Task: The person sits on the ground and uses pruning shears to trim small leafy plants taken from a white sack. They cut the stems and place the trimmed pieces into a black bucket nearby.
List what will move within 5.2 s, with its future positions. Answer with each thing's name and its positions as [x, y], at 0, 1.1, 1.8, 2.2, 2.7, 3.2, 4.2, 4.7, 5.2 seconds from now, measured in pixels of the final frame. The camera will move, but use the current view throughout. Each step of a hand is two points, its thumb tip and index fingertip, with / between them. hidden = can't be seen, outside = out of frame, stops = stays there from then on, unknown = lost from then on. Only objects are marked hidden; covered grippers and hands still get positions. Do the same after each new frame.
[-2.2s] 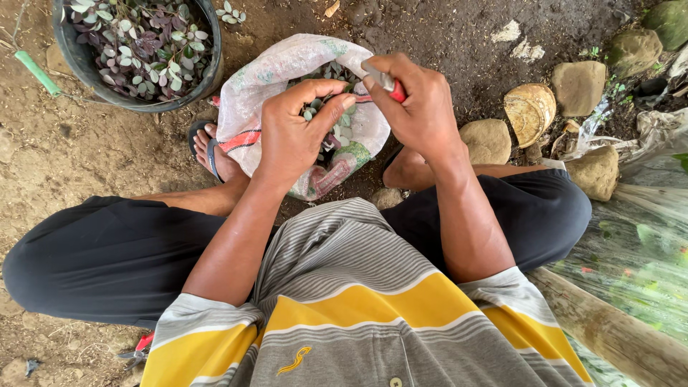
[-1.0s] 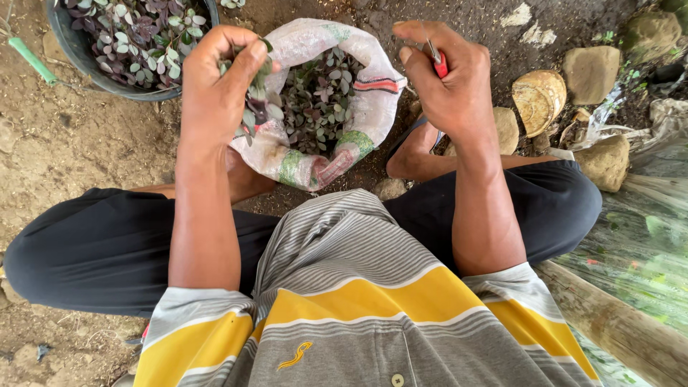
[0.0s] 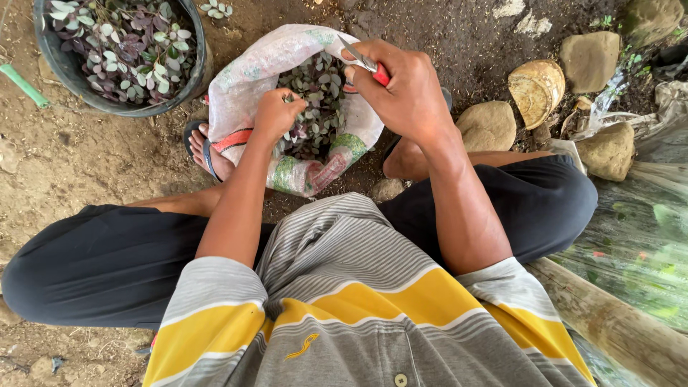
red-handled utility knife: [373, 68] [335, 91] [364, 70] [349, 86] [334, 100] [357, 78] [327, 97] [324, 102] [335, 80]
bunch of leafy cuttings: [292, 120] [303, 121] [300, 136] [302, 131] [303, 134] [294, 141] [206, 120] [279, 136] [261, 146]
left hand: [305, 102]/[301, 104] [310, 93]/[309, 90] [309, 108]/[309, 105] [311, 101]/[308, 99] [309, 104]/[314, 99] [304, 113]/[307, 115] [216, 73]/[202, 58] [296, 111]/[287, 106] [275, 121]/[261, 90]
right hand: [352, 69]/[348, 49] [338, 95]/[320, 71] [356, 67]/[349, 48] [337, 92]/[326, 64] [328, 107]/[317, 80] [348, 73]/[337, 56] [311, 115]/[320, 114] [300, 122]/[305, 121] [306, 85]/[311, 96]

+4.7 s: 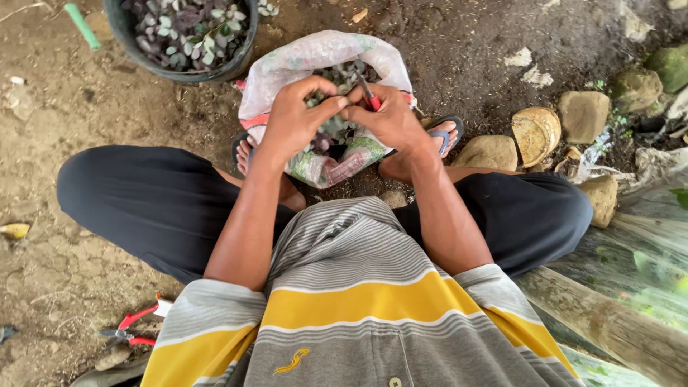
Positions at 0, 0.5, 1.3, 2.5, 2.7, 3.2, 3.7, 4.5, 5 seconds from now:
red-handled utility knife: [370, 97] [382, 80] [351, 112] [351, 111] [355, 112] [394, 88] [384, 101] [378, 100] [386, 89]
bunch of leafy cuttings: [325, 120] [310, 122] [330, 130] [337, 120] [336, 123] [282, 109] [187, 10] stops
left hand: [348, 98]/[339, 93] [327, 104]/[319, 74] [336, 112]/[339, 108] [332, 111]/[332, 108] [335, 113]/[332, 110] [290, 85]/[287, 81] [207, 6]/outside [212, 9]/outside [326, 85]/[320, 84]
right hand: [344, 112]/[348, 112] [355, 79]/[356, 91] [349, 118]/[338, 89] [353, 116]/[344, 93] [357, 116]/[348, 93] [380, 88]/[380, 75] [363, 98]/[365, 85] [361, 102]/[364, 90] [364, 89]/[364, 79]

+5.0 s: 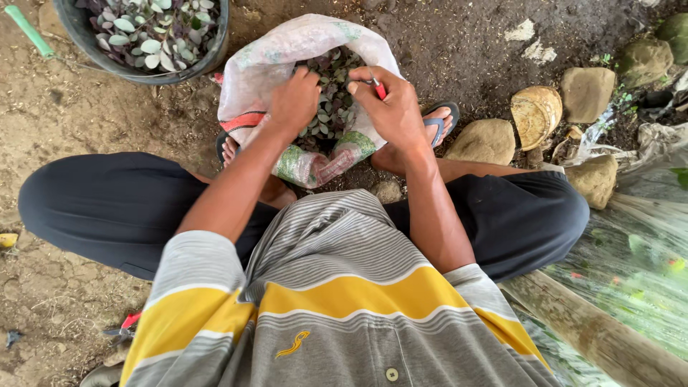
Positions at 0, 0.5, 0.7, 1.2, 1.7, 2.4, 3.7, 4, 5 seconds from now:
red-handled utility knife: [377, 87] [379, 80] [380, 67] [373, 84] [363, 105] [413, 111] [373, 109] [395, 95] [411, 85]
small bunch of leafy sprigs: hidden hidden [320, 95] [344, 100] [335, 128] [352, 146] [345, 142] [346, 143] hidden
left hand: [317, 81]/[312, 80] [318, 85]/[312, 87] [323, 85]/[318, 85] [335, 92]/[338, 91] [344, 105]/[346, 109] [362, 125]/[368, 128] [359, 114]/[363, 113] [353, 116]/[359, 119] [339, 107]/[331, 74]
right hand: [354, 88]/[354, 77] [356, 83]/[359, 67] [363, 82]/[368, 70] [371, 102]/[368, 83] [350, 114]/[360, 90] [379, 119]/[373, 105] [375, 114]/[366, 86] [390, 88]/[380, 74] [391, 82]/[394, 61]

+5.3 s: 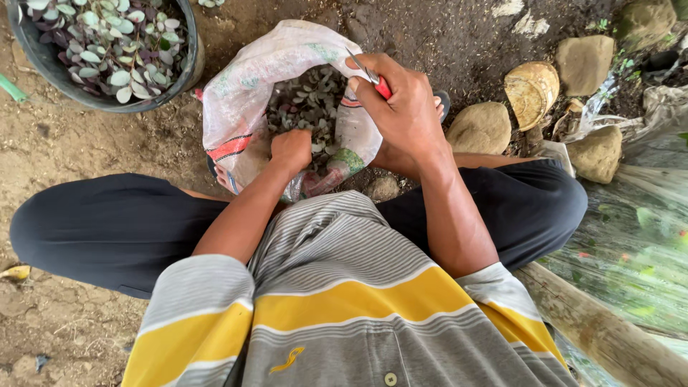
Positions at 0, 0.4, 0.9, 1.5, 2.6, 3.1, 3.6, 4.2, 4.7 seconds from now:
red-handled utility knife: [376, 82] [354, 88] [363, 84] [322, 107] [355, 90] [343, 95] [361, 87] [352, 100] [353, 103]
small bunch of leafy sprigs: hidden hidden [297, 121] [299, 121] hidden [293, 127] [305, 130] [292, 126] [288, 132]
left hand: [303, 148]/[307, 141] [291, 178]/[290, 135] [302, 127]/[299, 116] [306, 126]/[303, 118] [305, 96]/[296, 95] [311, 123]/[308, 123] [307, 113]/[312, 108] [301, 108]/[304, 100] [295, 112]/[292, 113]
right hand: [354, 82]/[354, 62] [340, 94]/[339, 76] [346, 91]/[348, 72] [317, 121]/[321, 108] [322, 98]/[328, 91] [317, 115]/[316, 101] [322, 110]/[328, 102] [317, 116]/[316, 108] [327, 104]/[328, 91]

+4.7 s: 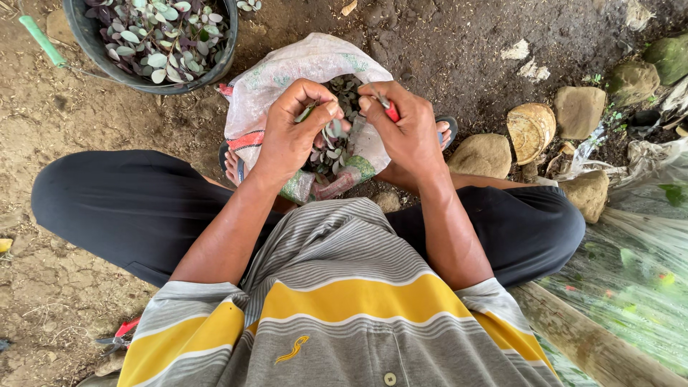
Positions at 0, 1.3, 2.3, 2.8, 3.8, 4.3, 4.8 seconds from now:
red-handled utility knife: [387, 105] [389, 102] [382, 107] [359, 115] [389, 92] [378, 101] [384, 95]
small bunch of leafy sprigs: [325, 123] [323, 125] [322, 124] [318, 125] [317, 142] [313, 134] [325, 134]
left hand: [335, 105]/[331, 105] [338, 118]/[339, 118] [346, 118]/[344, 104] [341, 113]/[342, 111] [320, 151]/[316, 145] [330, 143]/[323, 138] [328, 145]/[321, 140]
right hand: [363, 102]/[366, 91] [373, 105]/[368, 87] [366, 108]/[365, 90] [361, 119]/[354, 94] [377, 95]/[377, 78] [354, 117]/[355, 104] [355, 112]/[353, 107]

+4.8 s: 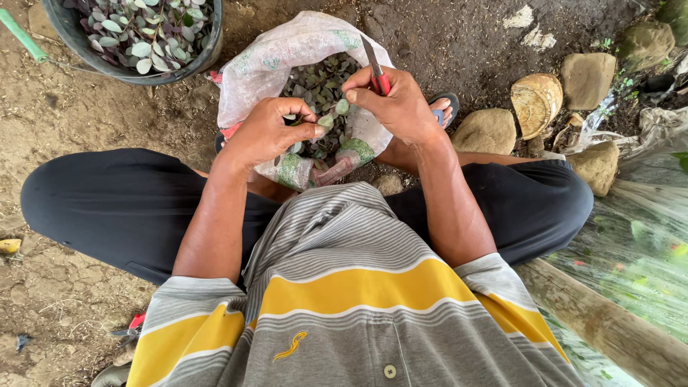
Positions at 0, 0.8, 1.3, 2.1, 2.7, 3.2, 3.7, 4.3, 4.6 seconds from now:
red-handled utility knife: [378, 75] [372, 82] [344, 101] [369, 92] [342, 103] [339, 102] [383, 77] [369, 78] [366, 81]
small bunch of leafy sprigs: [318, 120] [309, 114] [307, 117] [299, 116] [298, 113] [299, 113] [284, 110] [299, 116] [304, 117]
left hand: [322, 132]/[315, 127] [334, 110]/[328, 100] [324, 100]/[330, 100] [319, 98]/[328, 99] [320, 100]/[324, 96] [323, 105]/[322, 102] [306, 95]/[307, 95] [297, 127]/[299, 125] [313, 129]/[306, 125]
right hand: [348, 95]/[347, 90] [347, 90]/[345, 82] [352, 106]/[341, 86] [356, 93]/[354, 72] [349, 109]/[339, 83] [346, 108]/[338, 83] [377, 81]/[375, 70] [363, 83]/[364, 69] [356, 90]/[360, 81]

